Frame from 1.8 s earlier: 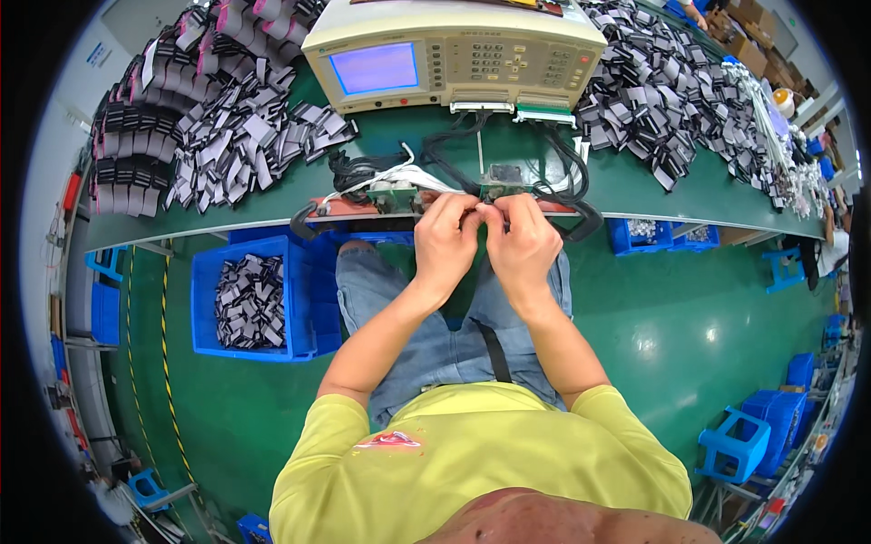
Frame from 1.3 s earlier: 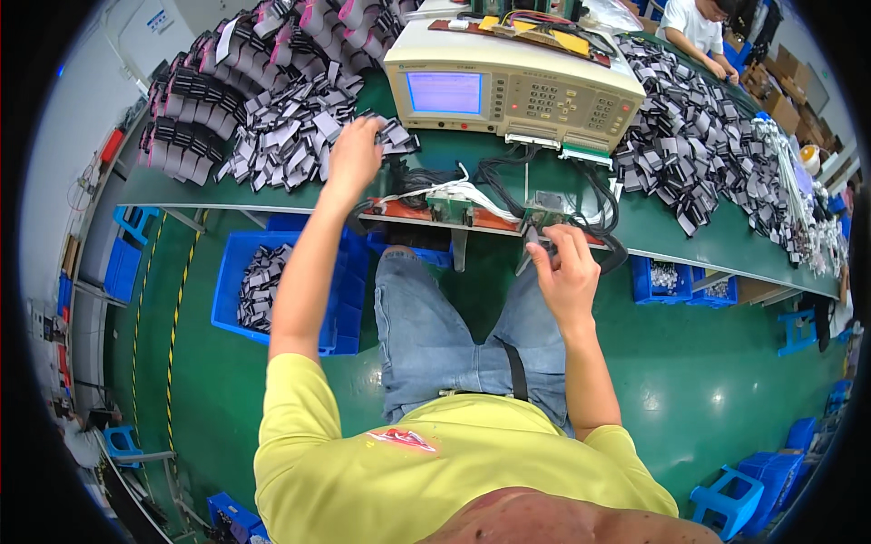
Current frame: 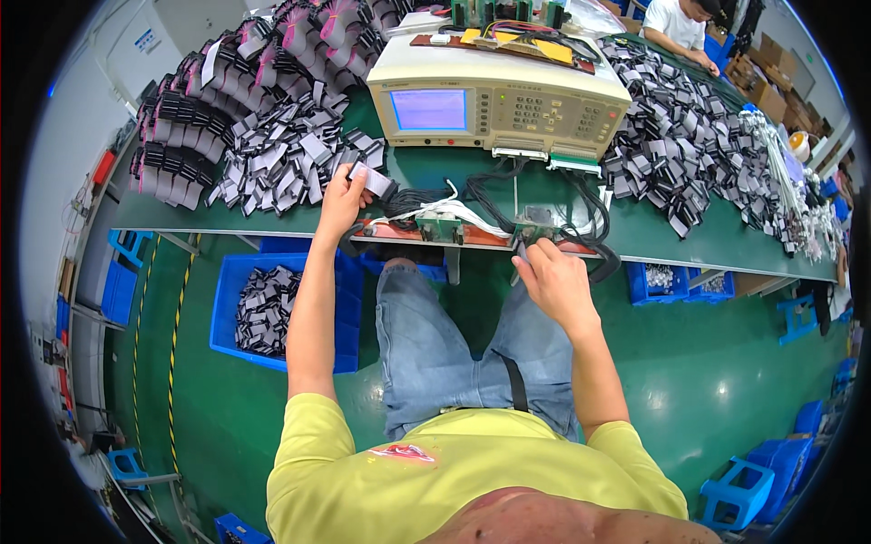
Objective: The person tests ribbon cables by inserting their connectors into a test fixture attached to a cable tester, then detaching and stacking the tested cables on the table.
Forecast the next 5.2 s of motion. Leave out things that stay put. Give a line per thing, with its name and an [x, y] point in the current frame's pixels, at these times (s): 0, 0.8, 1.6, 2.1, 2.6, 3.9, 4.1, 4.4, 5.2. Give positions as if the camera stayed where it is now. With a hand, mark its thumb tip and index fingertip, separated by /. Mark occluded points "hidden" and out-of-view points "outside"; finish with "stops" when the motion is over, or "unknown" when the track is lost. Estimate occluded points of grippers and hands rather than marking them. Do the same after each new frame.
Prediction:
grey ribbon cable with black connectors: [520, 261] [683, 147] hidden hidden hidden hidden hidden hidden hidden
grey ribbon cable with black connectors: [372, 181] [370, 179] [512, 274] [526, 296] [523, 255] [516, 264] [517, 268] [513, 250] [512, 247]
left hand: [365, 170]/[368, 171] [361, 169]/[366, 174] [488, 271]/[494, 256] [502, 300]/[508, 284] [501, 261]/[497, 248] [499, 275]/[499, 259] [505, 272]/[506, 255] [510, 255]/[508, 242] [506, 251]/[504, 237]
right hand: [516, 261]/[534, 266] [677, 156]/[686, 153] [537, 284]/[539, 267] [533, 305]/[538, 293] [543, 261]/[551, 253] [518, 262]/[533, 245] [509, 272]/[522, 259] [515, 249]/[526, 251] [514, 245]/[526, 250]

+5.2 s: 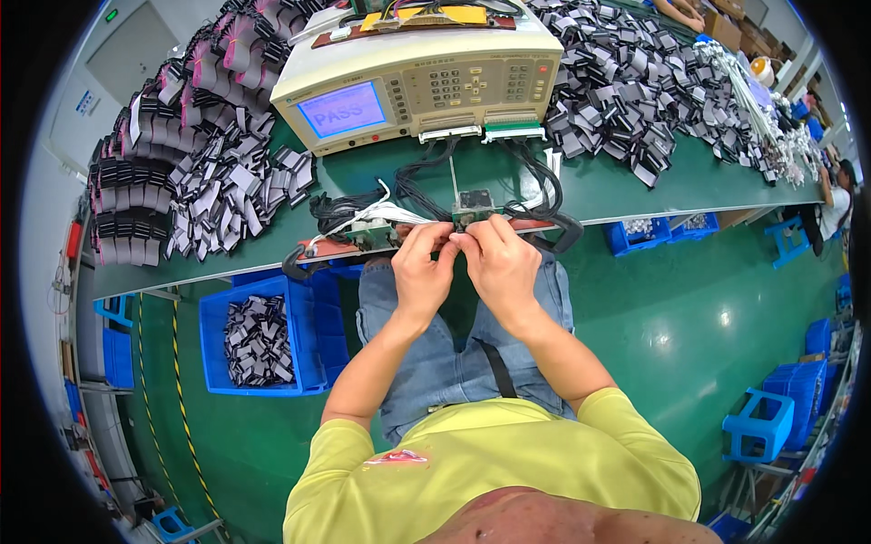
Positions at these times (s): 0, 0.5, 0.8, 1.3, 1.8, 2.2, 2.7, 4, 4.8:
grey ribbon cable with black connectors: [457, 237] [474, 238] [472, 241] [476, 239] [472, 250] [467, 237] [469, 239] hidden hidden
grey ribbon cable with black connectors: hidden hidden hidden [280, 166] [300, 206] [304, 203] [301, 205] [439, 267] [464, 264]
left hand: [454, 241]/[447, 227] [352, 208]/[345, 203] [315, 183]/[298, 178] [282, 175]/[279, 161] [306, 207]/[299, 196] [297, 211]/[300, 201] [297, 207]/[300, 198] [422, 276]/[414, 245] [448, 275]/[428, 264]
right hand: [458, 235]/[472, 237] [464, 241]/[480, 234] [467, 245]/[477, 235] [472, 246]/[479, 236] [470, 253]/[493, 253] [465, 254]/[483, 252] [467, 249]/[487, 253] [468, 271]/[457, 236] [488, 269]/[493, 251]

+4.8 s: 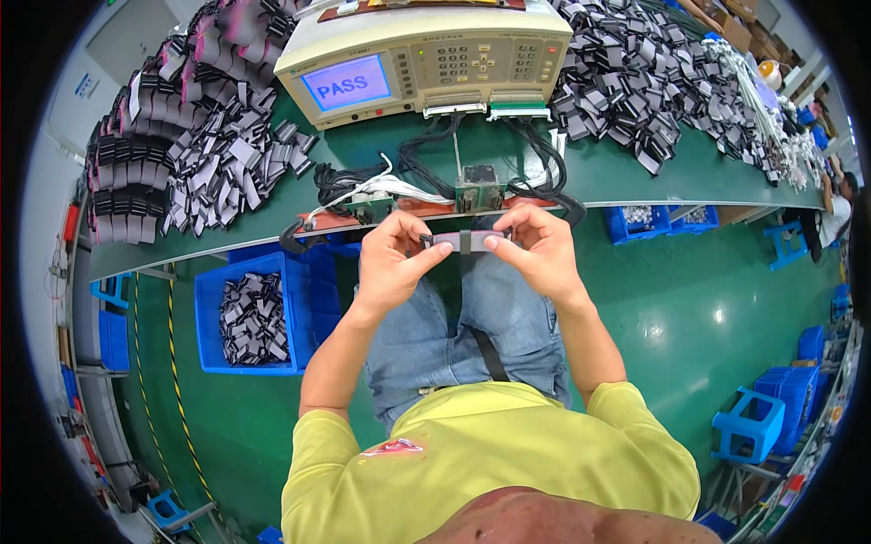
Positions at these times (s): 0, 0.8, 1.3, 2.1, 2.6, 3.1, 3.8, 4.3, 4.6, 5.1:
grey ribbon cable with black connectors: [465, 241] [463, 215] [464, 215] [461, 236] [457, 215] [457, 214] [469, 211] [475, 215] stops
grey ribbon cable with black connectors: hidden hidden hidden hidden hidden hidden hidden hidden [307, 143] [324, 163]
left hand: [449, 251]/[429, 240] [449, 228]/[439, 207] [448, 229]/[441, 208] [457, 243]/[453, 223] [458, 219]/[450, 200] [457, 218]/[451, 199] [429, 210]/[423, 198] [309, 172]/[304, 158] [279, 161]/[277, 151] [272, 162]/[271, 158]
right hand: [489, 246]/[495, 229] [491, 210]/[509, 205] [490, 209]/[510, 205] [455, 243]/[469, 224] [460, 213]/[474, 219] [459, 212]/[475, 221] [465, 214]/[482, 208] [472, 219]/[483, 212] stops

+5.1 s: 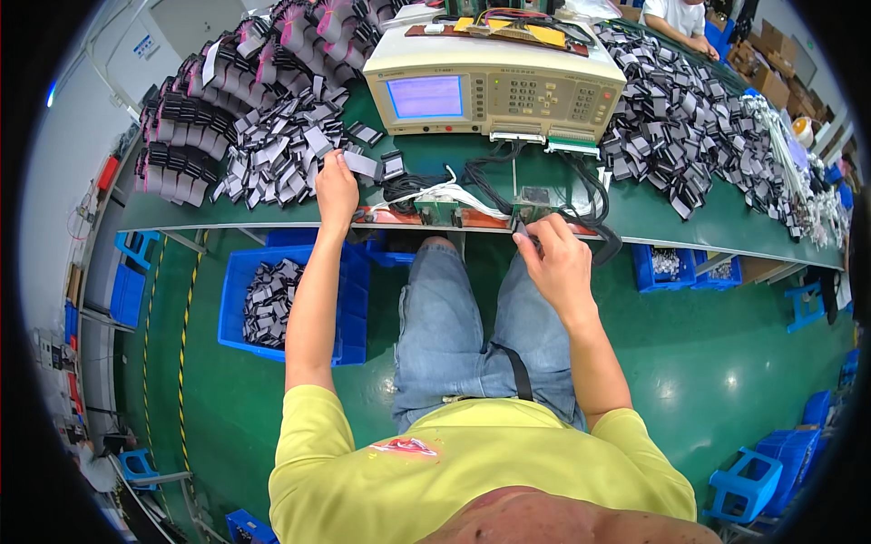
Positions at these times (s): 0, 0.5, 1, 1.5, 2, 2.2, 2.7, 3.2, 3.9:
grey ribbon cable with black connectors: [523, 235] [518, 227] [570, 251] hidden hidden hidden hidden hidden hidden
grey ribbon cable with black connectors: [361, 165] [360, 160] [353, 168] [348, 160] [512, 229] [526, 249] [540, 259] [524, 254] [522, 252]
left hand: [339, 155]/[337, 151] [341, 154]/[339, 148] [336, 161]/[334, 154] [341, 159]/[339, 146] [475, 217]/[487, 199] [495, 243]/[506, 219] [518, 289]/[517, 253] [509, 250]/[504, 234] [507, 256]/[493, 246]
right hand: [520, 235]/[532, 233] [512, 238]/[527, 242] [566, 257]/[591, 272] [626, 183]/[628, 179] [537, 249]/[536, 219] [548, 261]/[548, 240] [542, 268]/[543, 255] [537, 269]/[538, 248] [541, 265]/[555, 261]

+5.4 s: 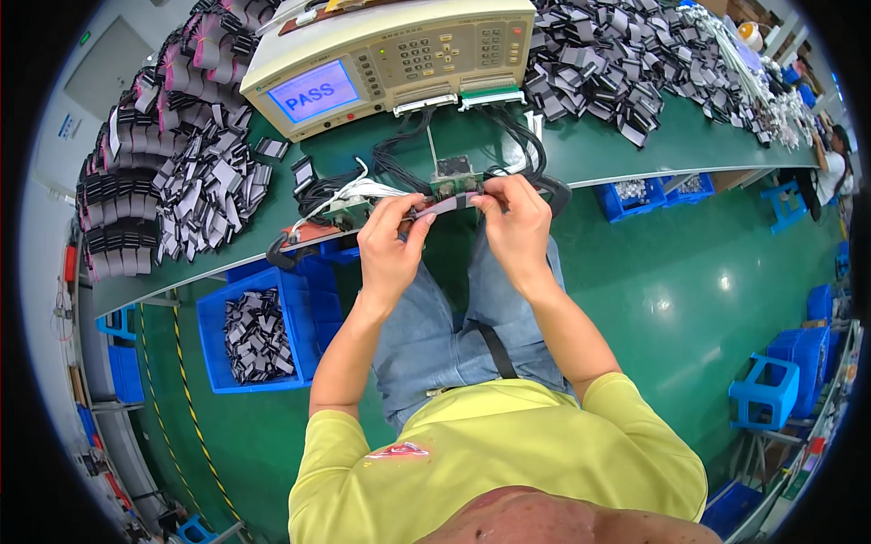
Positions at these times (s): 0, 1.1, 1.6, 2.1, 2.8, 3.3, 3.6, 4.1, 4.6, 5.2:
grey ribbon cable with black connectors: [448, 204] [442, 210] [438, 209] [451, 207] [452, 208] [454, 209] [451, 210] [460, 205] [594, 112] hidden
grey ribbon cable with black connectors: [303, 171] [303, 171] [303, 171] [303, 171] [282, 169] [277, 174] [275, 176] [288, 167] [288, 178] [254, 205]
left hand: [430, 217]/[422, 198] [442, 219]/[433, 209] [439, 214]/[432, 205] [382, 198]/[372, 194] [270, 176]/[283, 177] [273, 177]/[280, 177] [283, 180]/[282, 180] [286, 180]/[277, 170] [288, 193]/[275, 172] [282, 219]/[261, 210]
right hand: [478, 196]/[490, 191] [447, 209]/[455, 206] [441, 210]/[452, 208] [453, 210]/[465, 204] [457, 213]/[466, 208] [450, 224]/[470, 225] [451, 227]/[469, 225] [451, 240]/[470, 241] [588, 118]/[607, 124] [507, 242]/[510, 221]

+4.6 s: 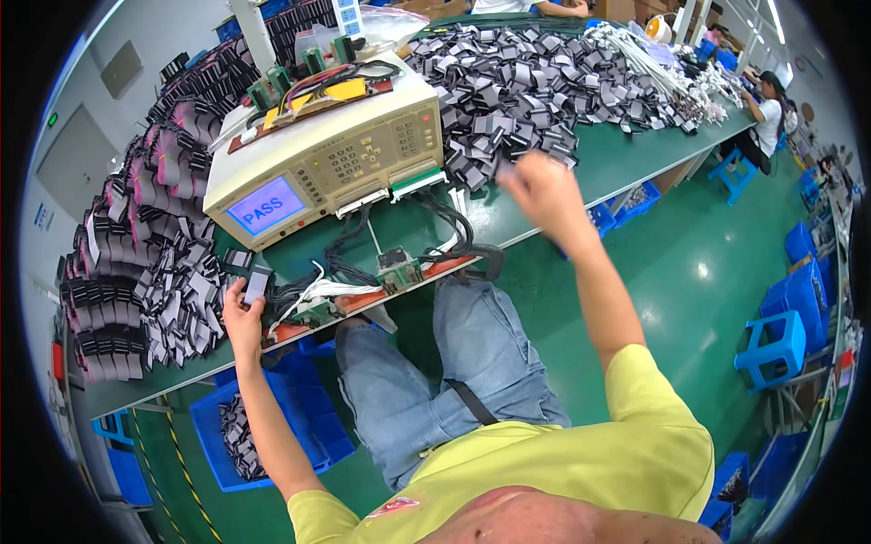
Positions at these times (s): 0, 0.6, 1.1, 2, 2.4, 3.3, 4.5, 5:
grey ribbon cable with black connectors: [256, 284] [231, 313] [392, 342] [414, 334] [401, 296] [393, 295] stops
left hand: [258, 298]/[244, 279] [258, 323]/[238, 317] [422, 355]/[417, 339] [399, 345]/[384, 343] [389, 313]/[373, 297] [381, 312]/[367, 297] [393, 297]/[383, 290] [393, 298]/[384, 289]
right hand: [502, 180]/[521, 180] [453, 310]/[451, 292] [426, 355]/[420, 337] [440, 333]/[447, 319] [426, 288]/[433, 273] [415, 280]/[425, 268] [392, 293]/[401, 291] [391, 295]/[402, 294]

